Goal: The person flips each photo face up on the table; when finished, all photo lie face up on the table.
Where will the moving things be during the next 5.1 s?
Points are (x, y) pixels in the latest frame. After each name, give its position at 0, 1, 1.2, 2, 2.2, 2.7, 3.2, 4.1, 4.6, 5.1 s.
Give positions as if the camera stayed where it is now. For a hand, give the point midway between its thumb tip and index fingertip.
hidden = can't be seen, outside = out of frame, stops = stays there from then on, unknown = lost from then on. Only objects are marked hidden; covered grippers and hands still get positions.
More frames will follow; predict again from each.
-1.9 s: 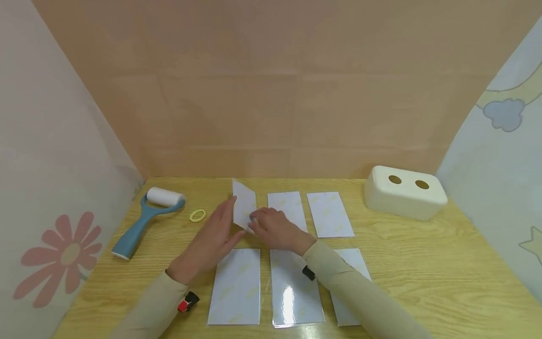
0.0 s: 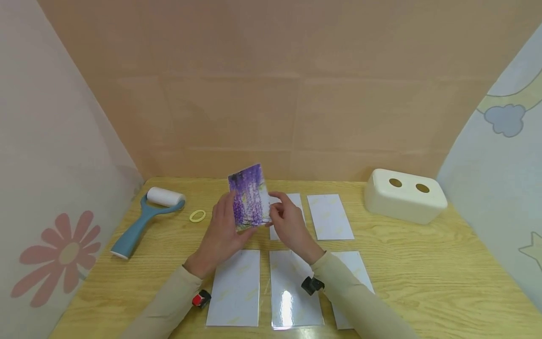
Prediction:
purple wisteria photo: (250, 198) (246, 201) (244, 203) (241, 215) stops
left hand: (247, 213) (239, 218) (238, 220) (233, 231) (232, 232) (232, 233) (231, 235) (245, 229) (265, 233) (276, 241)
right hand: (272, 201) (270, 205) (269, 208) (261, 220) (260, 222) (259, 224) (259, 225) (269, 217) (287, 220) (311, 225)

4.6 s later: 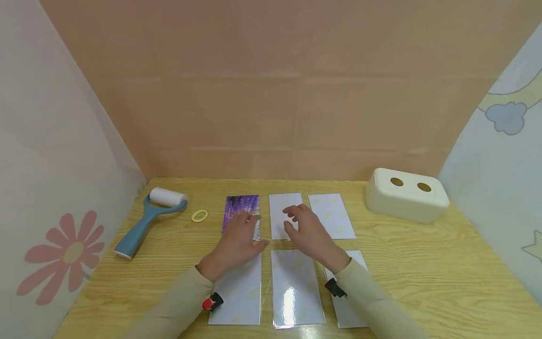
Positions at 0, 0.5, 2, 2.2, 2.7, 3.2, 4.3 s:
food bowl photo: (286, 216) (286, 216) (290, 215) (290, 215) (291, 209) (293, 204) (291, 198)
left hand: (266, 232) (277, 240) (279, 239) (280, 237) (286, 226) (292, 218) (299, 217)
right hand: (288, 220) (312, 224) (311, 226) (310, 228) (299, 222) (293, 213) (302, 206)

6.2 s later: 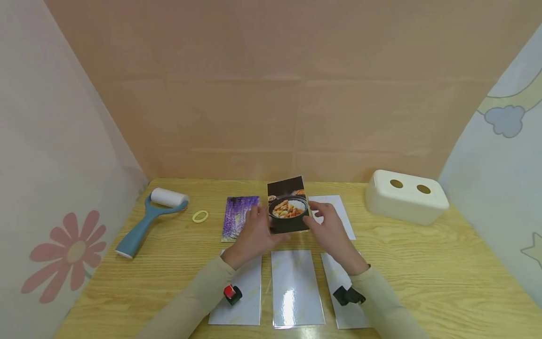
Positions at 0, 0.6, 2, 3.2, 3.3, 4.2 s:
food bowl photo: (288, 204) (286, 214) stops
left hand: (284, 230) (281, 233) (281, 237) (314, 242) (317, 245) (324, 247)
right hand: (311, 211) (307, 220) (305, 221) (345, 221) (350, 221) (355, 227)

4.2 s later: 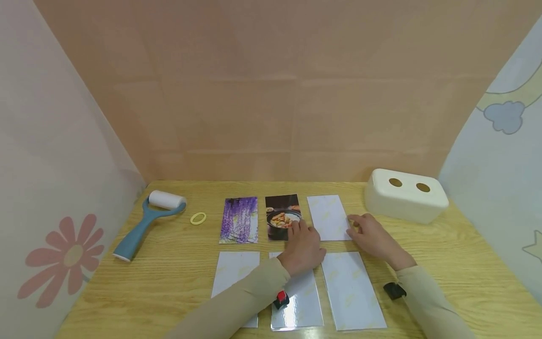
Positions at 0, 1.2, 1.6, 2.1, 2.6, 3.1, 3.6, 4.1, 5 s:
sunset car photo: (329, 218) (329, 211) (330, 205) (332, 204) (331, 205) (329, 205) (330, 207) (327, 212) (326, 215)
left hand: (323, 247) (333, 232) (337, 225) (342, 228) (340, 232) (328, 225) (324, 227) (324, 226) (324, 238)
right hand: (354, 227) (342, 222) (339, 216) (341, 214) (351, 210) (355, 214) (356, 215) (352, 218) (350, 221)

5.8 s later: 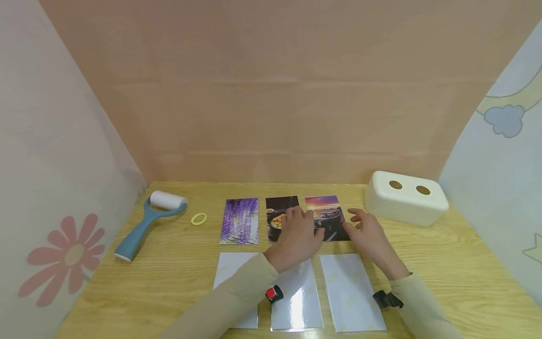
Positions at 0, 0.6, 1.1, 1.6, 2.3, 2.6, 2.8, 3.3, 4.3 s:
laminated greenish photo: (233, 272) (233, 272) (233, 272) (233, 272) (235, 289) (235, 288) (234, 286) (244, 282) (252, 273)
left hand: (322, 226) (279, 239) (245, 272) (224, 311) (222, 314) (222, 312) (223, 309) (239, 305) (263, 308)
right hand: (352, 219) (325, 239) (293, 268) (265, 310) (260, 315) (259, 314) (259, 313) (249, 293) (260, 282)

